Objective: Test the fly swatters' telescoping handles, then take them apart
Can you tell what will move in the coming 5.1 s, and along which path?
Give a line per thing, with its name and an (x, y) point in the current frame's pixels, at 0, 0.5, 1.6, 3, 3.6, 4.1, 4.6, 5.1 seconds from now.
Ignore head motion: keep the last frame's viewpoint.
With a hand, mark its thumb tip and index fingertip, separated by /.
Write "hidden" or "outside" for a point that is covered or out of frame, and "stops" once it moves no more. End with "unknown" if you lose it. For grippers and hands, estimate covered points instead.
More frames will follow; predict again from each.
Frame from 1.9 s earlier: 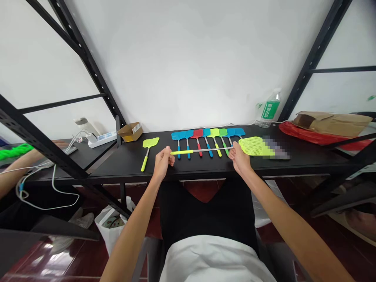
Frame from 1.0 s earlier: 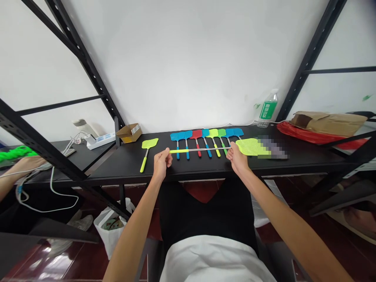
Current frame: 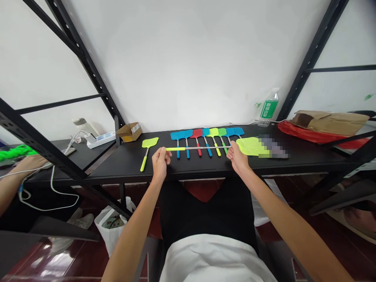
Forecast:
left hand: (164, 147)/(168, 154) (161, 147)/(161, 159) (170, 148)/(167, 162) (162, 146)/(160, 158) stops
right hand: (229, 139)/(237, 151) (229, 139)/(237, 151) (227, 140)/(232, 153) stops

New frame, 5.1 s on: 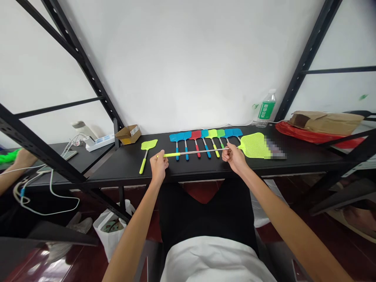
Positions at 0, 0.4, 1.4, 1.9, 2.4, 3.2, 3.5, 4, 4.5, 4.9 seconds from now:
left hand: (165, 150)/(161, 161) (168, 150)/(162, 163) (167, 154)/(165, 159) (168, 154)/(166, 160) (167, 154)/(166, 159) (168, 158)/(166, 158) (168, 159)/(166, 156) (169, 156)/(167, 156) (176, 156)/(177, 159) (180, 159)/(180, 161)

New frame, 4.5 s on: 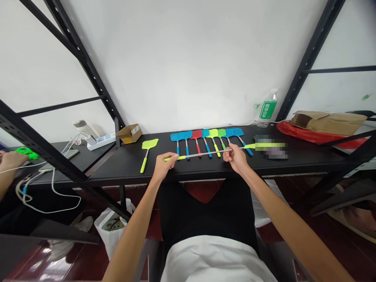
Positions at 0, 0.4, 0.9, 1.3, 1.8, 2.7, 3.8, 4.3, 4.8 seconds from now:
left hand: (177, 155)/(178, 159) (181, 159)/(181, 160) (185, 160)/(184, 161) (186, 161)/(186, 162) (186, 162)/(188, 162) (187, 163)/(188, 164) (179, 157)/(180, 163) (180, 160)/(180, 160) (180, 161)/(180, 158)
right hand: (228, 142)/(231, 155) (228, 144)/(231, 156) (228, 145)/(231, 157) (227, 145)/(228, 158) (224, 144)/(222, 162) (218, 150)/(217, 169) (250, 147)/(243, 141) unknown

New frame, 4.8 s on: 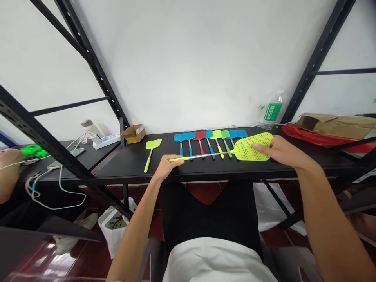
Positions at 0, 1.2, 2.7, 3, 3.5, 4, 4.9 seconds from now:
neon yellow telescoping fly swatter: (223, 154) (228, 158) (224, 157) (219, 158) (218, 158) (213, 160) (211, 160)
left hand: (184, 161)/(184, 158) (186, 162)/(185, 162) (184, 163)/(183, 165) (184, 163)/(184, 165) (184, 163)/(183, 165) (186, 164)/(185, 166) (187, 164)/(186, 166)

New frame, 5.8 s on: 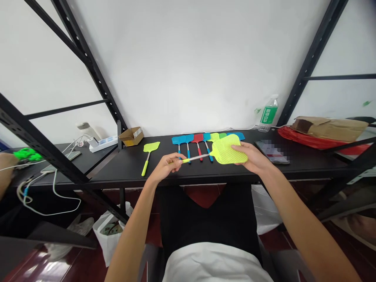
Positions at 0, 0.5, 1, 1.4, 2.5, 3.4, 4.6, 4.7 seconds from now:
neon yellow telescoping fly swatter: (211, 154) (160, 147) (169, 149) stops
neon yellow telescoping fly swatter: (148, 157) (148, 157) (148, 157) (148, 157) (167, 137) (222, 159) (224, 157) (224, 157)
left hand: (183, 160)/(185, 160) (165, 155)/(169, 156) (173, 161)/(172, 156) (165, 160)/(165, 156) (165, 151)/(164, 148) (207, 169)/(209, 165) (208, 166)/(208, 164) (207, 166)/(208, 164)
right hand: (230, 147)/(226, 145) (228, 148)/(223, 147) (224, 151)/(220, 151) (222, 154)/(219, 154) (222, 151)/(217, 154) (215, 152)/(222, 164) (218, 151)/(226, 161) (218, 151)/(226, 161)

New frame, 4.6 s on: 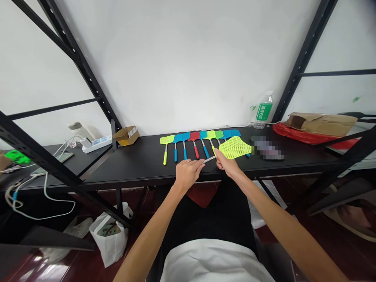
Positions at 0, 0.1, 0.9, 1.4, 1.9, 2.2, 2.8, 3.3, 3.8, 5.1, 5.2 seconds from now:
neon yellow telescoping fly swatter: (219, 155) (219, 155) (217, 156) (218, 151) (229, 152) (230, 153) (221, 154) (219, 152) (218, 150) (214, 153) (214, 153)
left hand: (204, 165)/(204, 162) (203, 164)/(204, 162) (195, 165)/(195, 168) (186, 161)/(187, 161) (193, 162)/(194, 161) (188, 161)/(190, 161) (172, 159)/(173, 159) (175, 159)/(177, 158) (175, 153)/(177, 152) (172, 155)/(173, 165) (173, 155)/(174, 165)
right hand: (213, 149)/(222, 158) (213, 149)/(221, 159) (215, 148)/(224, 158) (224, 142)/(233, 153) (218, 146)/(221, 159) (219, 149)/(225, 163) (221, 148)/(227, 161) (225, 146)/(230, 157) (226, 144)/(230, 155) (223, 148)/(221, 155) (223, 148)/(221, 155)

